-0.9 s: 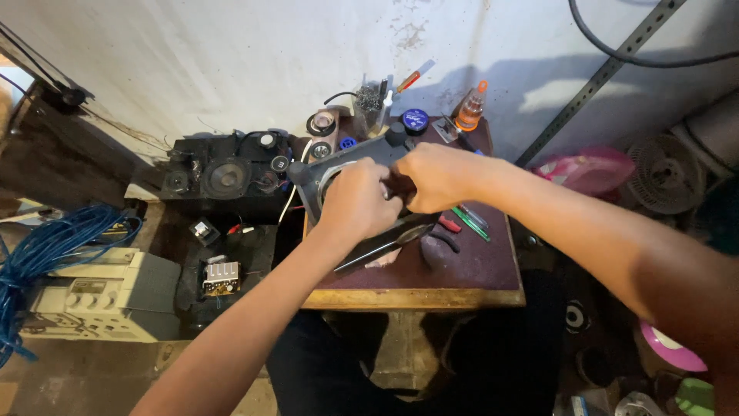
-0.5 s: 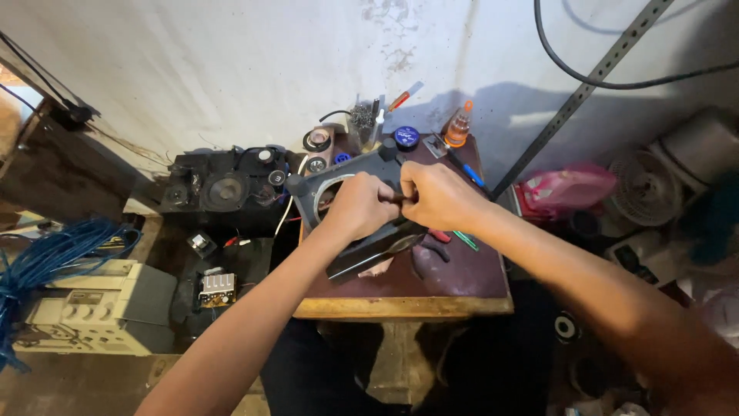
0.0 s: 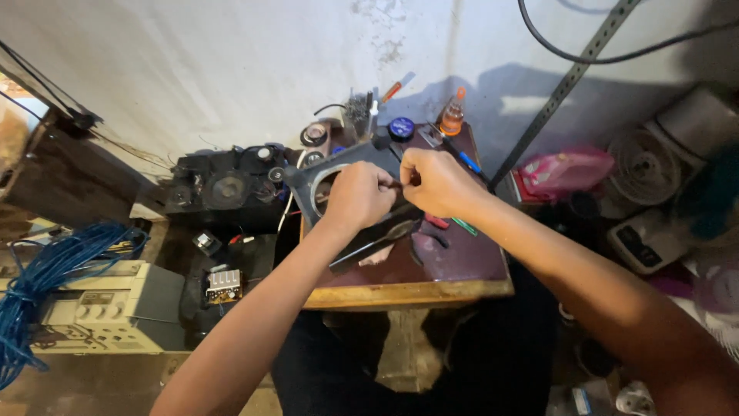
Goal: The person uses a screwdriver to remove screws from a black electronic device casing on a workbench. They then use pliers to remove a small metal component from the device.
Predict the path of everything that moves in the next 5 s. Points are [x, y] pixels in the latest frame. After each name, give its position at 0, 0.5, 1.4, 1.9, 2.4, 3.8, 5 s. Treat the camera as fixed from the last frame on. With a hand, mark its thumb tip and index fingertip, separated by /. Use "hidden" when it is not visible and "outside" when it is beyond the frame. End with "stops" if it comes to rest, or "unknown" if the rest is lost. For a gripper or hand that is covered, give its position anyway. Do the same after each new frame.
black speaker casing: [349, 206] [356, 204] [356, 206] [352, 205] [354, 206] [354, 205] [352, 190]
dark-handled pliers: [424, 239] [432, 240] [449, 242] [427, 235] [417, 216] [415, 214] [412, 209]
left hand: [391, 193]/[388, 200] [398, 187]/[392, 191] [398, 185]/[391, 191] [399, 187]/[390, 189] [398, 186]/[391, 189] [397, 187]/[398, 188] [391, 234]/[390, 205]
right hand: [406, 190]/[408, 182] [421, 248]/[427, 224] [444, 262]/[459, 238] [422, 268]/[431, 222] [412, 237]/[420, 207] [407, 231]/[414, 205] [408, 232]/[423, 209]

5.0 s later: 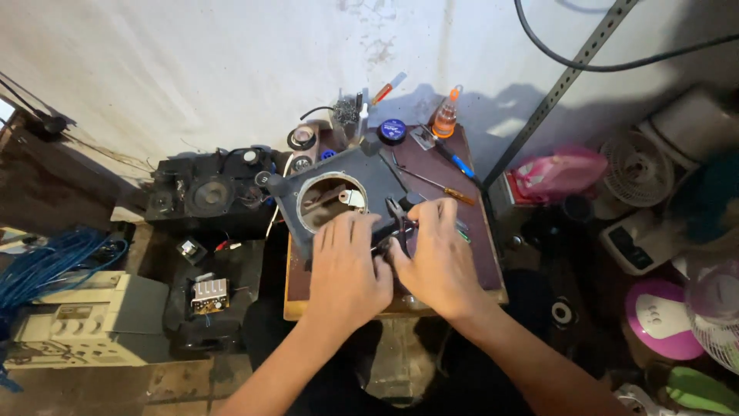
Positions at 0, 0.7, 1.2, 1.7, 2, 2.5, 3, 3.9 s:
red-handled screwdriver: hidden hidden hidden hidden hidden [407, 162] [393, 165] [390, 183]
left hand: [379, 249]/[377, 218] [427, 260]/[428, 229] [423, 230]/[436, 225] [424, 224]/[437, 225] [419, 225]/[434, 224] stops
right hand: [397, 245]/[413, 221] [417, 259]/[420, 210] [464, 199]/[466, 179] [429, 230]/[431, 223] [427, 224]/[431, 216] [395, 167]/[399, 160] [379, 171]/[392, 166] [395, 183]/[402, 170]

